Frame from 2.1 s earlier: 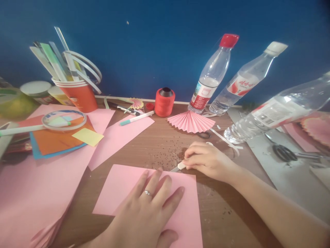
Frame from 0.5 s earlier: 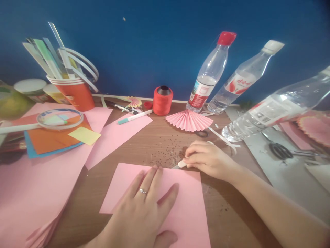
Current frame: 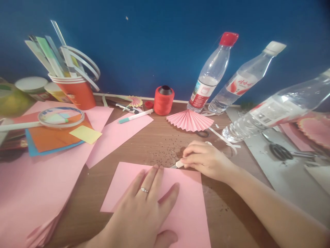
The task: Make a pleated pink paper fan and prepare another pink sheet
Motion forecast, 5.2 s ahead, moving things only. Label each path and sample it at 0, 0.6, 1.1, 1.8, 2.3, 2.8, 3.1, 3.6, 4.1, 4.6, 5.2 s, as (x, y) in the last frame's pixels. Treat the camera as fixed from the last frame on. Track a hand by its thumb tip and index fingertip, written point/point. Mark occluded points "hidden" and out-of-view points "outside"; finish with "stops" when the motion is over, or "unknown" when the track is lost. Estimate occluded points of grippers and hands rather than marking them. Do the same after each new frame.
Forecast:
white utility knife: (180, 164) (179, 164) (183, 163) (184, 175) (187, 176) (182, 174) (185, 179) (188, 179) (184, 178) (182, 176) (179, 174)
pink paper sheet with diagonal fold: (176, 209) (176, 210) (155, 203) (154, 214) (157, 211) (157, 211) (158, 216) (160, 208) stops
left hand: (164, 231)/(176, 187) (166, 229)/(179, 187) (150, 191)/(163, 167) (152, 203)/(162, 163) (152, 206)/(162, 165) (153, 206)/(163, 164) (154, 211)/(166, 168) (150, 205)/(168, 176) (148, 206)/(165, 171) (148, 208)/(164, 172) (148, 206)/(160, 166)
right hand: (185, 162)/(183, 166) (184, 164)/(181, 165) (194, 165)/(181, 164) (197, 177)/(183, 175) (201, 178)/(186, 176) (197, 176)/(183, 173) (200, 179)/(184, 176) (203, 182)/(189, 178) (199, 180)/(186, 176) (197, 178)/(183, 175) (195, 176)/(181, 174)

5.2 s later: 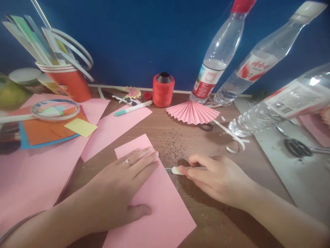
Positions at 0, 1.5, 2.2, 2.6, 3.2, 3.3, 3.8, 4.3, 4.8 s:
white utility knife: (177, 170) (170, 163) (172, 162) (168, 160) (164, 155) (163, 155) stops
left hand: (144, 201)/(157, 161) (147, 208)/(153, 154) (149, 208)/(154, 155) (149, 208)/(154, 154) (149, 208)/(151, 153) (148, 208)/(151, 153) (148, 210)/(150, 153) (148, 210)/(151, 153) (149, 213)/(155, 155)
right hand: (194, 173)/(180, 169) (186, 166)/(173, 162) (187, 165)/(173, 161) (183, 162)/(171, 159) (178, 158)/(166, 155) (177, 158)/(165, 154) (178, 155)/(166, 152) stops

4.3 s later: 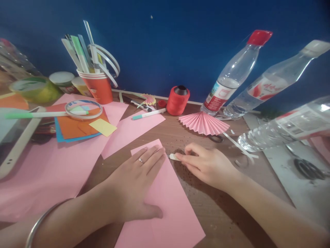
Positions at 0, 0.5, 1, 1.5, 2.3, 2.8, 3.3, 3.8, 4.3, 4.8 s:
white utility knife: (174, 157) (176, 158) (180, 160) (177, 156) (180, 162) (179, 160) (178, 158) (180, 158) (182, 158) (186, 160)
pink paper sheet with diagonal fold: (164, 207) (164, 209) (165, 209) (165, 210) (160, 215) (161, 213) stops
left hand: (159, 212)/(163, 157) (159, 214)/(167, 159) (158, 216)/(166, 158) (158, 217)/(167, 164) (165, 210)/(172, 163) (163, 200)/(170, 154) (164, 200)/(169, 154) (166, 201)/(170, 163) stops
right hand: (188, 160)/(176, 156) (189, 161)/(176, 157) (193, 163)/(180, 159) (189, 160)/(177, 156) (192, 165)/(181, 161) (192, 164)/(182, 162) (189, 162)/(181, 160) (190, 162)/(181, 159) (194, 162)/(185, 160) (199, 162)/(187, 161)

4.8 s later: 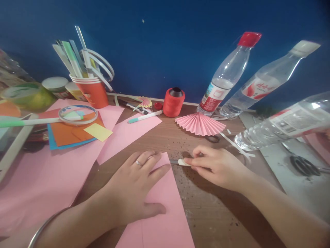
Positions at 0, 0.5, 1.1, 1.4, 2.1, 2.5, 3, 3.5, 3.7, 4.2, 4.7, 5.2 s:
white utility knife: (183, 163) (181, 161) (181, 160) (180, 160) (180, 159) (180, 159) (181, 159) (178, 157) (178, 157) (176, 155) stops
left hand: (165, 207)/(168, 166) (164, 205)/(166, 158) (165, 205)/(166, 159) (165, 206)/(166, 159) (165, 207)/(167, 159) (169, 206)/(167, 159) (168, 188)/(167, 156) (166, 187)/(166, 156) (166, 187)/(167, 156) (166, 186)/(165, 156) (164, 183)/(168, 157) (166, 185)/(167, 157)
right hand: (196, 164)/(185, 163) (193, 165)/(184, 163) (194, 163)/(183, 162) (193, 163)/(182, 160) (192, 162)/(181, 159) (191, 162)/(182, 159) (191, 161)/(185, 161) (188, 160)/(181, 158) (188, 160)/(179, 157) (185, 158)/(177, 155) stops

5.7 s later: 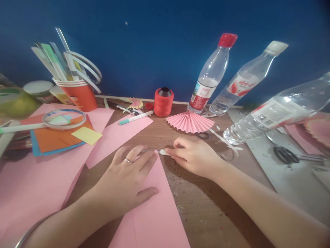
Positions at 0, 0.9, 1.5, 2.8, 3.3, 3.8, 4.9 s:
white utility knife: (165, 152) (169, 149) (170, 141) (179, 159) (188, 161) (194, 153) (198, 172)
pink paper sheet with diagonal fold: (153, 211) (152, 211) (154, 213) outside outside (150, 227) (152, 244)
rectangular pink paper strip: hidden hidden (124, 231) (14, 133) (34, 143) stops
left hand: (155, 183)/(158, 157) (156, 183)/(157, 158) (157, 185)/(158, 169) (88, 179)/(93, 147) outside/(163, 215) (150, 165)/(163, 160) (138, 146)/(141, 152)
right hand: (174, 155)/(167, 153) (179, 151)/(171, 148) (180, 148)/(172, 142) (172, 158)/(165, 143) (173, 156)/(166, 142) (176, 153)/(168, 144) (161, 169)/(161, 174)

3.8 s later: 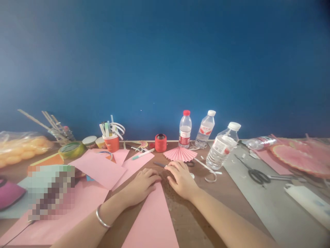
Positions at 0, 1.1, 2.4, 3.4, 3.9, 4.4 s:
pink paper sheet with diagonal fold: (154, 222) (155, 221) (133, 230) (135, 223) (146, 219) (151, 218)
left hand: (154, 185)/(163, 182) (147, 170)/(149, 174) (149, 168)/(155, 176) (143, 163)/(161, 169) (153, 229)/(160, 194) outside/(142, 207)
right hand: (171, 176)/(165, 169) (160, 184)/(161, 190) (154, 207)/(152, 207) (142, 244)/(141, 194) (148, 222)/(153, 187) (163, 207)/(172, 175)

